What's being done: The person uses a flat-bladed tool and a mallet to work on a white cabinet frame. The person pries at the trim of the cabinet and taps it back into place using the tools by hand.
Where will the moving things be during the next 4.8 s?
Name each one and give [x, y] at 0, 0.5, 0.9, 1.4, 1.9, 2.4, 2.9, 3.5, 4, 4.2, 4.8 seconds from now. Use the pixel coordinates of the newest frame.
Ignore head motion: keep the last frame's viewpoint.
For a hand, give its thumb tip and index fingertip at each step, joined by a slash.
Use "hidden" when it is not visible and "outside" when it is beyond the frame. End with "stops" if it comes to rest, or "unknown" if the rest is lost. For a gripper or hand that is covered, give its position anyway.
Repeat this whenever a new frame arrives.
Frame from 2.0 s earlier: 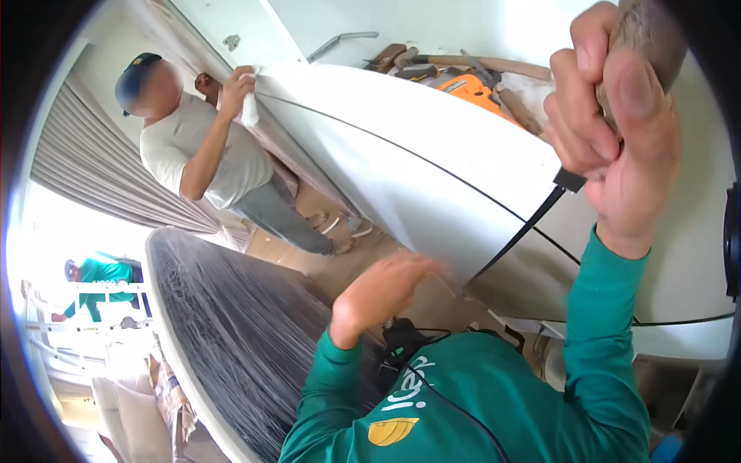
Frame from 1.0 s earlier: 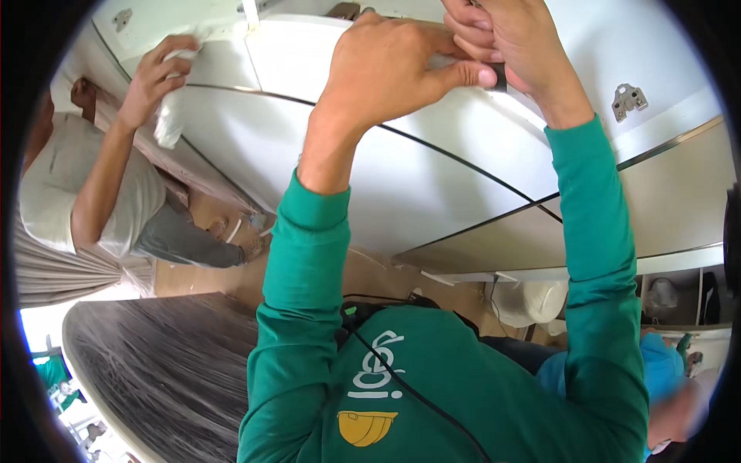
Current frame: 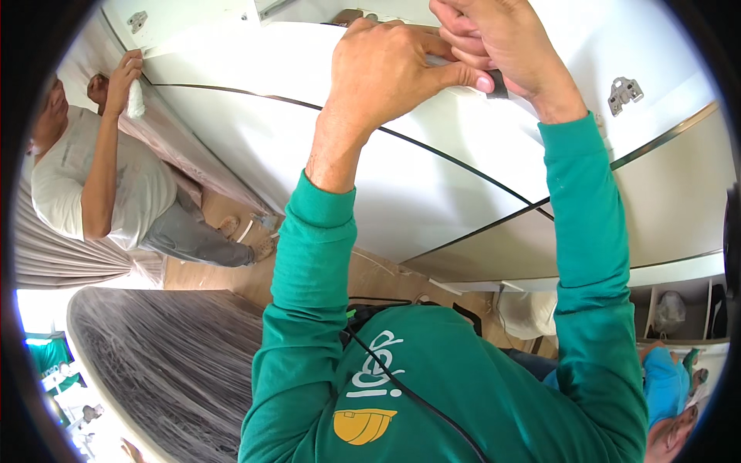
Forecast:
wood-handled chisel: [492, 72] [487, 62] [494, 67] [505, 80] [675, 147] [679, 269] [679, 266] [660, 265] [663, 254] [663, 246] [664, 246]
left hand: [482, 85]/[444, 67] [484, 82]/[444, 60] [474, 83]/[434, 59] [483, 92]/[437, 59] [477, 92]/[468, 73] [582, 291]/[575, 249] [415, 98]/[367, 68] [622, 181]/[604, 138] [511, 90]/[484, 99] [530, 93]/[498, 100] [519, 108]/[503, 100]
right hand: outside outside outside outside/[446, 2] unknown

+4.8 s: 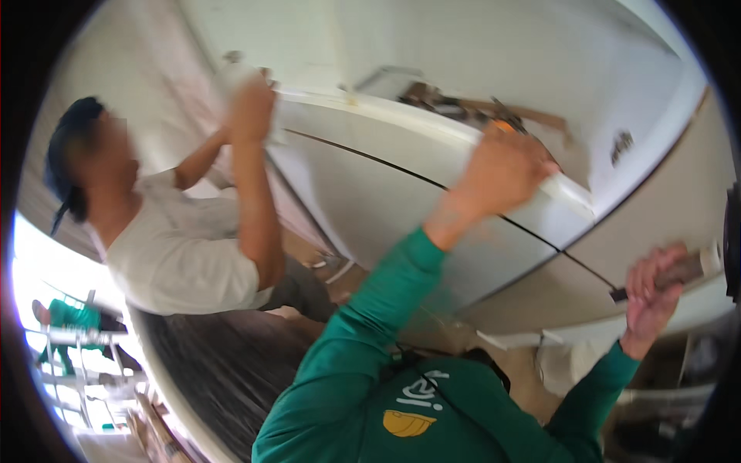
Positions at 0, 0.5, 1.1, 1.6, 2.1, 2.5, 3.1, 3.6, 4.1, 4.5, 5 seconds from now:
wood-handled chisel: [669, 275] [569, 116] [528, 102] [530, 100] [536, 112] [554, 149] [552, 160] [551, 163] [552, 149] [535, 127] [552, 161]
left hand: [551, 171]/[540, 166] [509, 144]/[496, 134] [551, 170]/[539, 154] [556, 175]/[543, 154] [558, 173]/[535, 145] [556, 162]/[530, 147] [551, 151]/[533, 140] [550, 154]/[530, 144] [558, 163]/[532, 151] [547, 154]/[537, 147] [552, 157]/[537, 148]
right hand: [684, 289]/[663, 260] [569, 32]/[539, 83] [522, 59]/[514, 109] [522, 61]/[519, 108] [522, 56]/[528, 109] [524, 57]/[528, 111] [525, 48]/[518, 99] [516, 56]/[520, 103] [526, 54]/[529, 102] [519, 48]/[524, 101] [529, 62]/[535, 108]

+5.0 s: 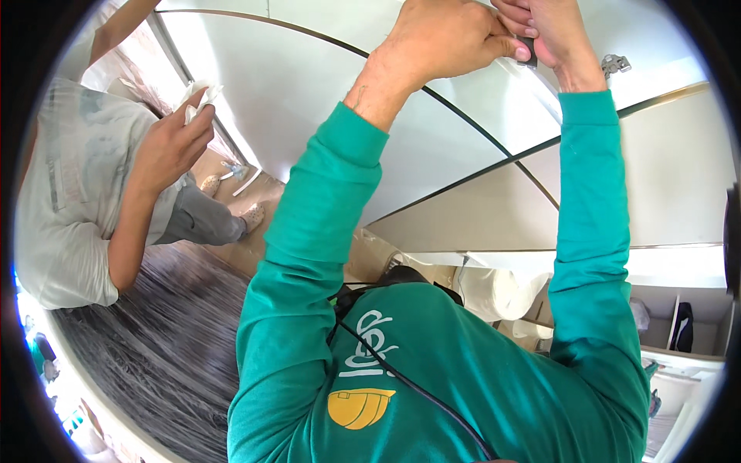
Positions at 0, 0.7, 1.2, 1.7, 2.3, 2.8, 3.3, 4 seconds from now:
wood-handled chisel: [524, 41] [526, 18] [533, 50] outside [529, 47] [537, 57] outside [540, 21]
left hand: [516, 47]/[497, 36] [521, 55]/[497, 40] [525, 59]/[492, 40] [531, 70]/[499, 43] [520, 51]/[487, 38] [525, 55]/[488, 37] [527, 53]/[495, 37] [530, 60]/[504, 41]

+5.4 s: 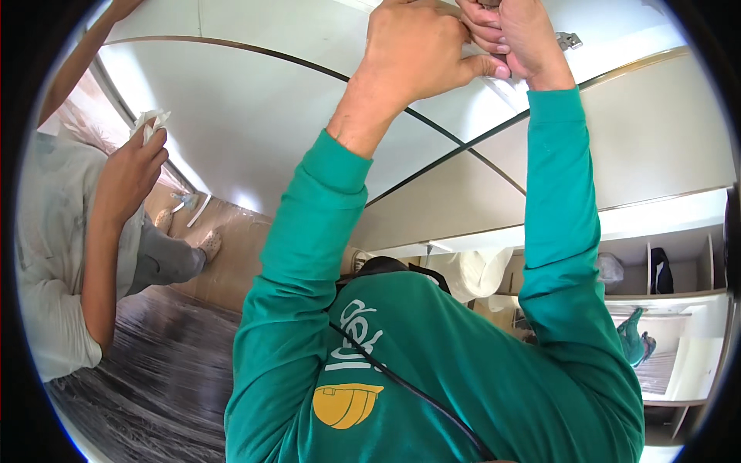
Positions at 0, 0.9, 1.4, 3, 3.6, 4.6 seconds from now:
wood-handled chisel: [494, 17] [495, 22] outside [499, 38] [500, 40] [486, 26]
left hand: [497, 66]/[460, 44] [493, 66]/[456, 44] [505, 63]/[456, 52] [488, 43]/[467, 46] stops

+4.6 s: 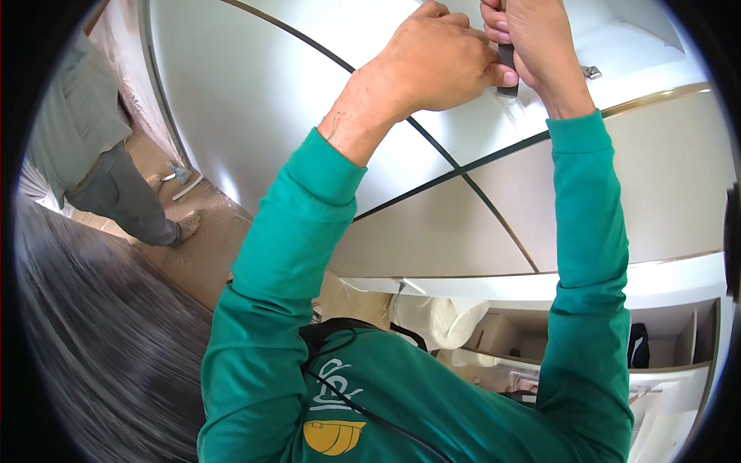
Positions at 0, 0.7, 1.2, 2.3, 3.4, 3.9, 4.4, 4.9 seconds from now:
wood-handled chisel: [505, 41] [521, 63] [520, 60] [532, 70] [532, 82] [530, 64] stops
left hand: [505, 68]/[479, 69] [517, 81]/[487, 70] [525, 83]/[490, 75] [522, 93]/[491, 76] [527, 98]/[492, 76] [526, 80]/[487, 78] [523, 78]/[484, 73] [518, 79]/[488, 70]
right hand: outside outside outside outside/[528, 2] outside/[530, 8] outside outside outside

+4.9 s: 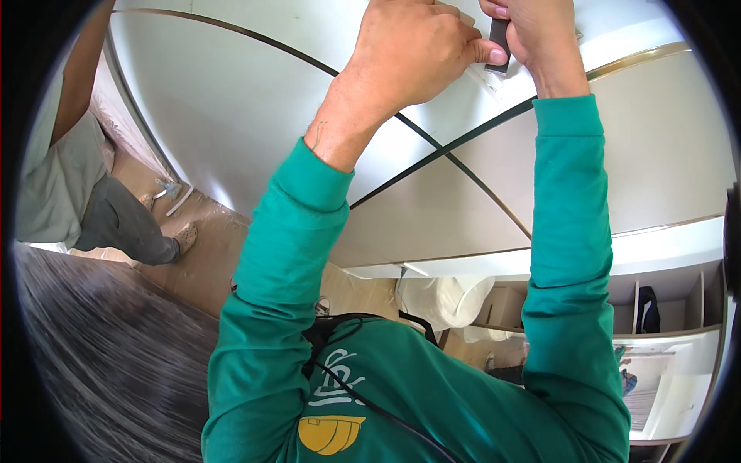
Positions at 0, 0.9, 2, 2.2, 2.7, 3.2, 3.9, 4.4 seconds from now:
wood-handled chisel: [499, 25] [503, 31] [503, 35] [503, 30] [503, 41] [669, 158] [509, 273] [488, 241]
left hand: [491, 47]/[458, 41] [496, 48]/[467, 44] [496, 53]/[463, 49] [497, 57]/[464, 52] [500, 64]/[470, 48] [478, 65]/[464, 66] [439, 69]/[471, 77] [423, 174]/[441, 157]

